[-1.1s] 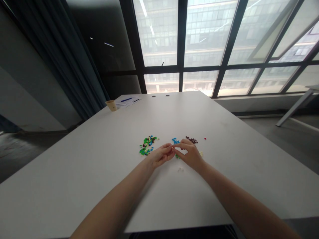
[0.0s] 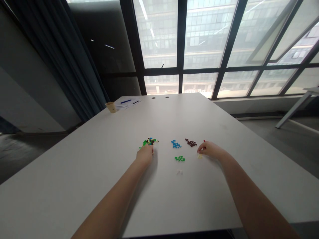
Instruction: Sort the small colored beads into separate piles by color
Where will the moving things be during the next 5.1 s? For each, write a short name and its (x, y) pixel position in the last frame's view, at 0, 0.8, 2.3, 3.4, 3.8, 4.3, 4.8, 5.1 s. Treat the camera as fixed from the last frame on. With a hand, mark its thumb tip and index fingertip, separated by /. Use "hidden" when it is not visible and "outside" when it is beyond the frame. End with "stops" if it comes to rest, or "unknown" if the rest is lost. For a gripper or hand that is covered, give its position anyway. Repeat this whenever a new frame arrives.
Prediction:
pale yellow bead: hidden hidden (179, 146) (202, 151) (205, 155) (204, 155) hidden hidden
blue bead: hidden hidden hidden hidden hidden (162, 144) (173, 149) (174, 150)
left hand: (152, 153)/(152, 153) (162, 147)/(164, 146) (155, 152)/(154, 147) (152, 150)/(154, 151) (155, 150)/(155, 154) (161, 146)/(165, 140) (172, 150)/(172, 140) (173, 151)/(173, 142)
right hand: (199, 152)/(198, 154) (191, 147)/(192, 150) (178, 147)/(178, 149) (202, 151)/(204, 153) (208, 155)/(208, 157) (205, 154)/(206, 156) (177, 150)/(176, 148) (176, 151)/(175, 150)

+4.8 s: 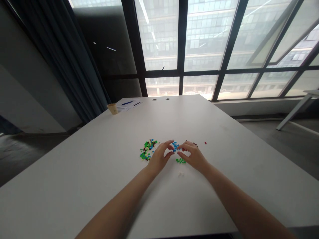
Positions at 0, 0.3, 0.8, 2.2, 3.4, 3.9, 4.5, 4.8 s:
blue bead: (174, 151) (176, 152) (185, 148) hidden hidden hidden hidden hidden
blue bead: hidden hidden hidden (173, 149) (175, 150) (191, 138) (184, 148) (183, 148)
left hand: (174, 152)/(174, 142) (175, 153)/(175, 144) (155, 152)/(155, 152) (172, 151)/(174, 148) (175, 151)/(175, 152) (158, 153)/(159, 150) (156, 151)/(157, 153) (159, 151)/(160, 152)
right hand: (179, 152)/(178, 150) (178, 153)/(177, 152) (186, 148)/(186, 149) (177, 153)/(175, 150) (177, 152)/(175, 152) (192, 139)/(191, 139) (186, 147)/(185, 149) (185, 147)/(184, 148)

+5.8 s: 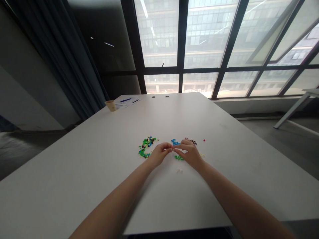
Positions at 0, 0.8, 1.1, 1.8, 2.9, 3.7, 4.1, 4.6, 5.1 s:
pale yellow bead: (173, 149) (179, 142) (195, 144) (202, 153) hidden hidden hidden hidden hidden
left hand: (173, 149)/(174, 151) (151, 151)/(154, 149) (150, 151)/(153, 150) (151, 149)/(152, 150) (165, 144)/(167, 140) (170, 149)/(175, 143) stops
right hand: (175, 150)/(172, 148) (182, 143)/(180, 144) (197, 145)/(196, 145) (204, 152)/(202, 153) (186, 144)/(184, 145) (175, 150)/(174, 149) stops

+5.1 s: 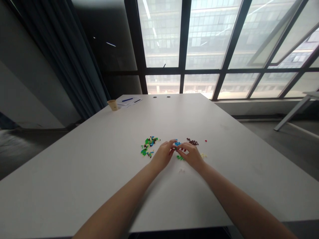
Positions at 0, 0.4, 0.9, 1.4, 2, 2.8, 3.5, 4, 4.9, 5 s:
green bead: (176, 148) (177, 149) (182, 149) (185, 145) (182, 146) (187, 154) hidden hidden hidden hidden
blue bead: hidden hidden hidden hidden hidden hidden hidden (177, 148) (185, 142) (185, 140)
left hand: (174, 149)/(178, 142) (175, 150)/(176, 143) (170, 148)/(171, 146) (157, 153)/(159, 152) (155, 152)/(158, 152) (153, 152)/(155, 154) (156, 149)/(159, 149) (175, 149)/(177, 147) (153, 149)/(154, 149) (153, 148)/(154, 149)
right hand: (178, 150)/(176, 150) (178, 151)/(177, 150) (185, 151)/(182, 151) (188, 146)/(184, 145) (186, 147)/(183, 146) (189, 153)/(186, 152) (188, 152)/(186, 151) (180, 150)/(178, 148) (187, 143)/(185, 143) (188, 141)/(186, 142)

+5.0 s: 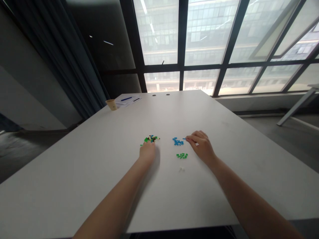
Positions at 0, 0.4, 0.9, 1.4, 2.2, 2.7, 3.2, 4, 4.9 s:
tan bead: hidden hidden hidden (173, 146) (173, 146) (188, 144) (216, 152) stops
left hand: (152, 147)/(154, 148) (154, 146)/(155, 147) (158, 146)/(162, 147) (174, 146)/(171, 143) (175, 146)/(171, 140) (171, 148)/(168, 144) (160, 155)/(158, 151) (148, 151)/(152, 150) (168, 143)/(167, 142)
right hand: (187, 139)/(186, 140) (188, 142)/(187, 144) (186, 142)/(184, 144) (181, 144)/(178, 145) (177, 147)/(174, 147) (190, 146)/(188, 146) (217, 152)/(216, 152) (212, 138)/(211, 139) (192, 142)/(190, 143)

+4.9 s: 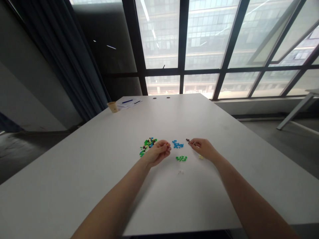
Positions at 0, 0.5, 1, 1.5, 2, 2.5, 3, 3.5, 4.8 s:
tan bead: (170, 146) (172, 147) (175, 150) (175, 149) (175, 149) (189, 144) (214, 153) stops
left hand: (168, 146)/(166, 145) (171, 147)/(172, 147) (175, 151)/(176, 152) (176, 150)/(177, 154) (176, 151)/(179, 151) (167, 150)/(168, 149) (151, 156)/(152, 156) (150, 157)/(152, 157) (177, 155)/(176, 145)
right hand: (191, 145)/(189, 146) (187, 145)/(184, 145) (177, 153)/(175, 150) (178, 152)/(175, 151) (178, 151)/(175, 150) (191, 147)/(189, 147) (216, 154)/(214, 153) (217, 150)/(214, 149) (178, 153)/(174, 151)

